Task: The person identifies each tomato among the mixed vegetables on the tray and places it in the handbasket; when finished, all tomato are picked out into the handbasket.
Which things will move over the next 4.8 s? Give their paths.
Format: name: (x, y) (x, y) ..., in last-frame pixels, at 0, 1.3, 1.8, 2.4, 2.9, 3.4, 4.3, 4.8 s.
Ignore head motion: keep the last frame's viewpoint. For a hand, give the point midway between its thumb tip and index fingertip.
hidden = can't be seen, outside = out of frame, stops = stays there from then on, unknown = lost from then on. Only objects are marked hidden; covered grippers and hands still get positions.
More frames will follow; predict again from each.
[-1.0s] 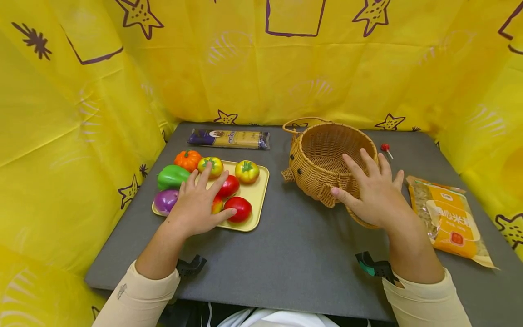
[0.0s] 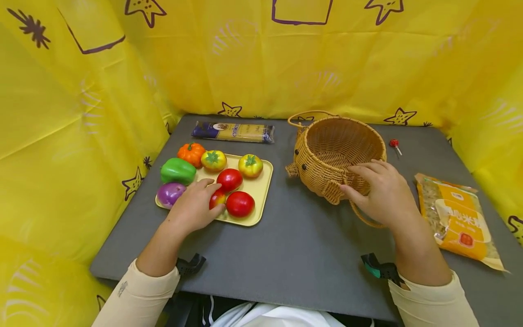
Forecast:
yellow-red tomato: (216, 201) (215, 184) (231, 172) (263, 152) (290, 142) (318, 137) (332, 150) (328, 157)
left hand: (218, 196) (218, 181) (236, 169) (269, 151) (296, 140) (324, 135) (338, 149) (339, 150)

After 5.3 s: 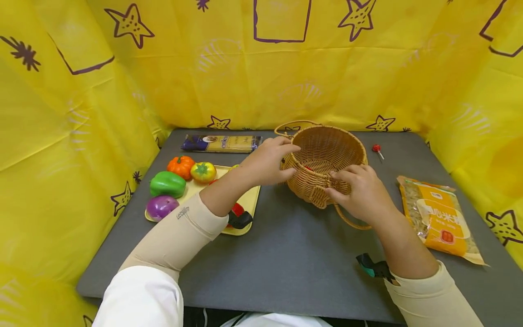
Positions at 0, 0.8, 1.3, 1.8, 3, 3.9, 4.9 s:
red tomato: (235, 212) (235, 212) (231, 215) (235, 211) (277, 166) (318, 158) (310, 166)
left hand: (296, 160) (243, 206) (234, 218) (237, 214) (281, 167) (322, 158) (320, 158)

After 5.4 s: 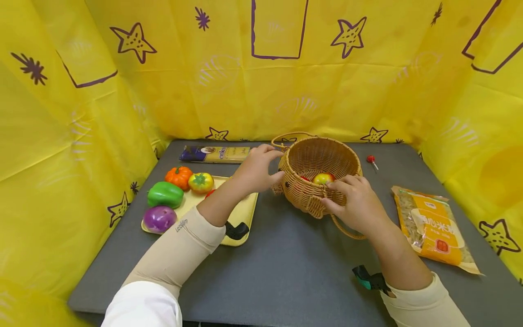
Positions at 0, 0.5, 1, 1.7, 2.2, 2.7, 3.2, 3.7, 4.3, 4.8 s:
red tomato: (212, 194) (212, 194) (217, 200) (218, 197) (217, 198) (222, 188) (247, 170) (278, 153) (305, 153) (303, 174)
left hand: (282, 163) (247, 176) (230, 187) (220, 198) (219, 199) (225, 189) (252, 170) (284, 152) (310, 154) (315, 162)

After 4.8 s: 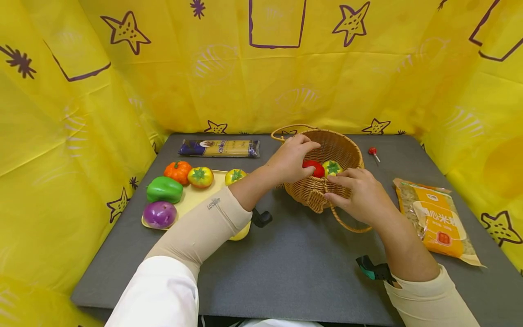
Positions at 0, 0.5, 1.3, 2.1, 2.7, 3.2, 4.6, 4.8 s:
yellow-red tomato: (236, 178) (237, 179) (239, 180) (239, 177) (257, 162) (284, 144) (319, 166) (319, 166)
left hand: (315, 157) (297, 152) (245, 176) (241, 178) (258, 161) (286, 143) (298, 148) (278, 147)

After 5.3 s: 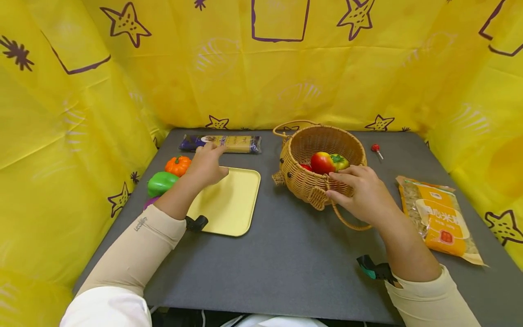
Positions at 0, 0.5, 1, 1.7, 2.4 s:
yellow-red tomato: (204, 172) (207, 171) (210, 171) (236, 156) (293, 135)
left hand: (224, 158) (210, 170) (211, 171) (239, 155) (294, 137)

